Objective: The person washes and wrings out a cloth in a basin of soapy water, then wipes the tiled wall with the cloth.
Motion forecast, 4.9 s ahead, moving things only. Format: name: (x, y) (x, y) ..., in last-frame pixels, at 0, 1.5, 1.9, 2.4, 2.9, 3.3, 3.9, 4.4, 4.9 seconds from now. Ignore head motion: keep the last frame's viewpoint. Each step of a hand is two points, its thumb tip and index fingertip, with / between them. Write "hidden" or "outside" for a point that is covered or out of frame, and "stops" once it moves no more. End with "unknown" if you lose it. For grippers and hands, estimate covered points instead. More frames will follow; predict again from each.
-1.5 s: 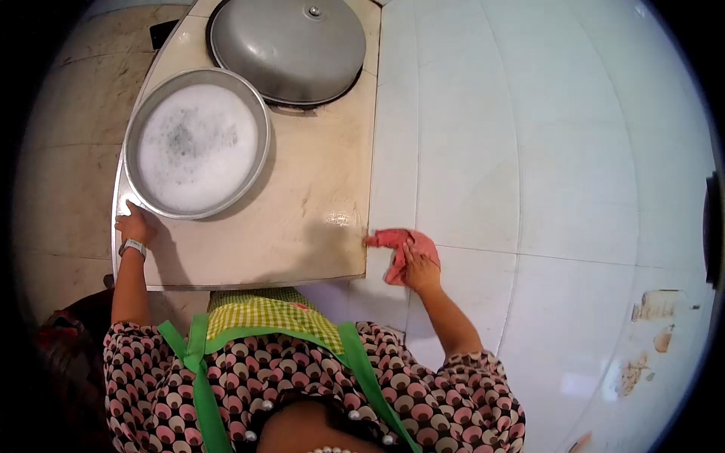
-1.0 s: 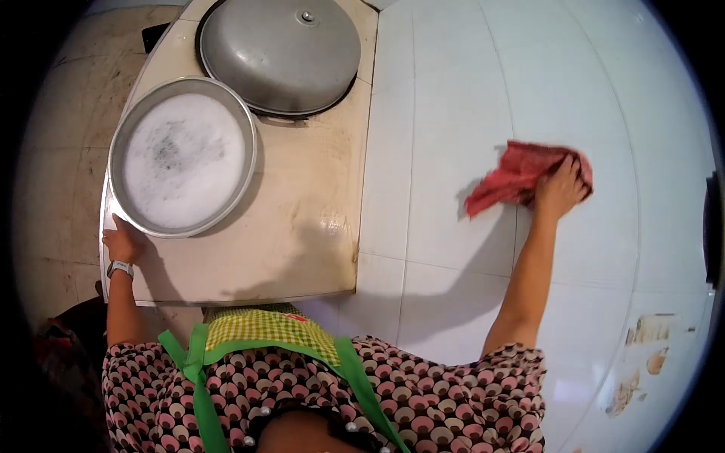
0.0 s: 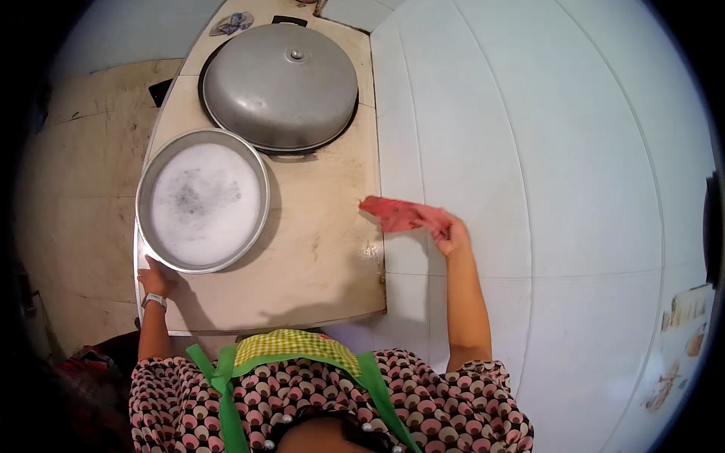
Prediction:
pinkish-red cloth: (408, 215) (428, 145) (583, 176) (523, 427) (585, 420) (644, 238) (669, 381) outside hidden
left hand: (171, 283)/(144, 251) (162, 265)/(158, 254) (173, 276)/(148, 247) (165, 258)/(142, 246) (167, 276)/(145, 243) (164, 266)/(140, 249) (158, 256)/(148, 249) (156, 246)/(145, 250) unknown
right hand: (441, 208)/(437, 208) (419, 156)/(419, 139) (559, 187)/(571, 160) (506, 411)/(533, 411) (581, 397)/(603, 399) (624, 217)/(648, 207) (660, 369)/(683, 358) unknown

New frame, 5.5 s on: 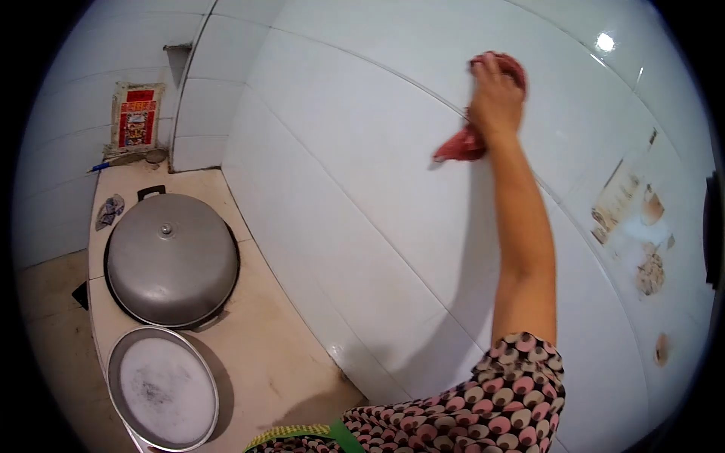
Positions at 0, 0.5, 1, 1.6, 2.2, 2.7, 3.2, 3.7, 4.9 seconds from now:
pinkish-red cloth: (493, 96) (664, 192) (619, 60) (338, 85) (262, 204) (218, 279) (348, 133) (515, 15) (347, 80)
left hand: (157, 445)/(138, 447) (170, 452)/(146, 446) outside/(147, 452) outside (135, 385)/(121, 372) (217, 276)/(210, 263) (246, 268)/(240, 252) (235, 255)/(236, 250) (199, 319)/(200, 315)
right hand: (486, 87)/(483, 64) (664, 159)/(673, 151) (584, 30)/(598, 26) (330, 102)/(327, 103) (278, 182)/(264, 162) (262, 282)/(243, 248) (366, 135)/(365, 117) (488, 12)/outside (349, 94)/(351, 92)

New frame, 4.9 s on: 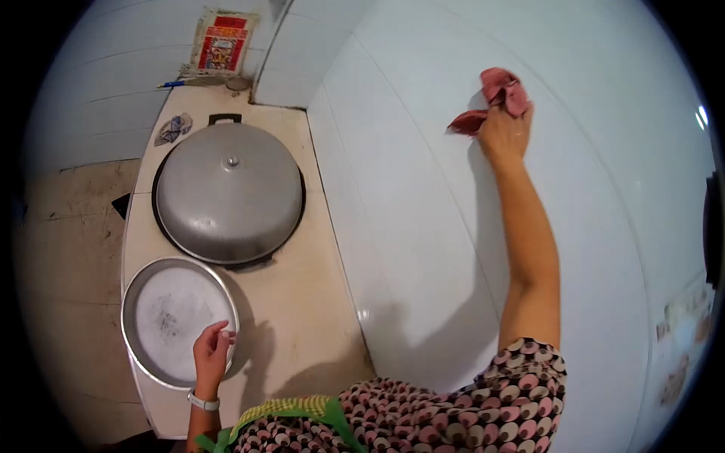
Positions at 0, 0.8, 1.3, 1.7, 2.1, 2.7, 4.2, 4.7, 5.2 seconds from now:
pinkish-red cloth: (498, 96) outside (507, 423) (398, 448) (397, 366) (476, 333) (478, 369) (446, 321) (426, 314)
left hand: (225, 330)/(227, 321) (331, 393)/(337, 386) (394, 424)/(396, 411) (404, 431)/(414, 433) (404, 361)/(407, 346) (469, 356)/(478, 340) (476, 385)/(485, 378) (460, 328)/(456, 310) (443, 326)/(432, 310)
right hand: (497, 118)/(499, 114) outside (489, 435)/(496, 426) (404, 446)/(409, 436) (426, 448)/(430, 434) outside (493, 422)/(502, 413) outside outside

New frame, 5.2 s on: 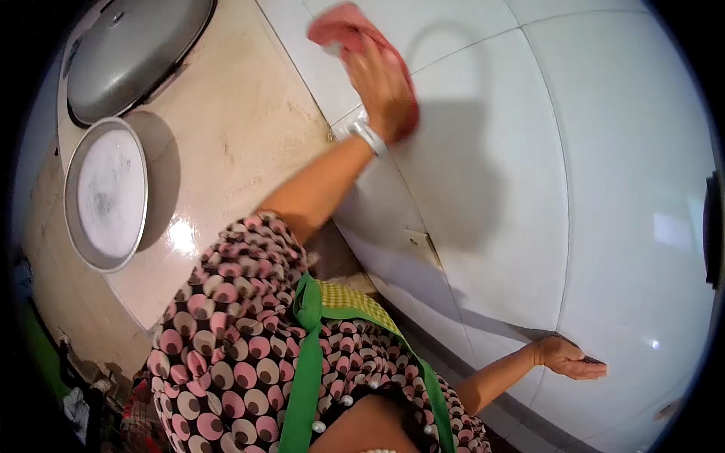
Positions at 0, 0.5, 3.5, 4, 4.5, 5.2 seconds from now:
pinkish-red cloth: (360, 45) (429, 186) hidden hidden (327, 186) (265, 112)
left hand: (393, 60)/(370, 40) (451, 214)/(451, 189) unknown

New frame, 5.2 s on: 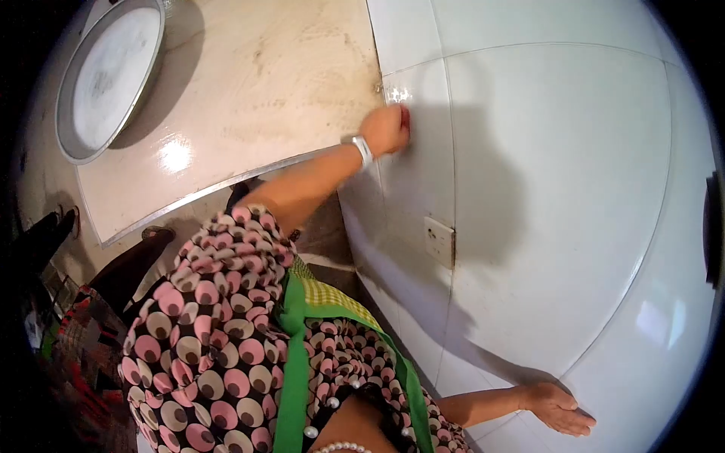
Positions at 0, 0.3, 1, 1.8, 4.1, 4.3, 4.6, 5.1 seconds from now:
pinkish-red cloth: (403, 118) (380, 32) (400, 117) (380, 73) hidden hidden hidden hidden
left hand: (405, 119)/(400, 115) (405, 51)/(400, 46) (405, 124)/(406, 124) (384, 75)/(382, 76) unknown

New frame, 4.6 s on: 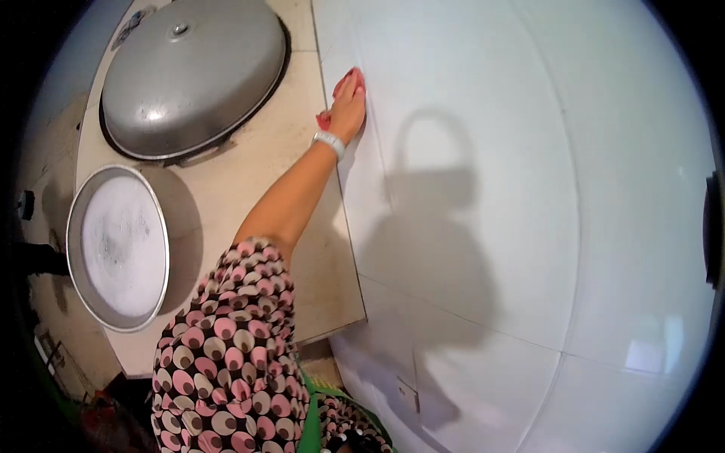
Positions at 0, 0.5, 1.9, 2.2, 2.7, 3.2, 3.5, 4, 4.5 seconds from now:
pinkish-red cloth: hidden hidden (431, 241) (466, 252) (444, 301) (417, 225) (422, 277) (405, 177) (350, 216)

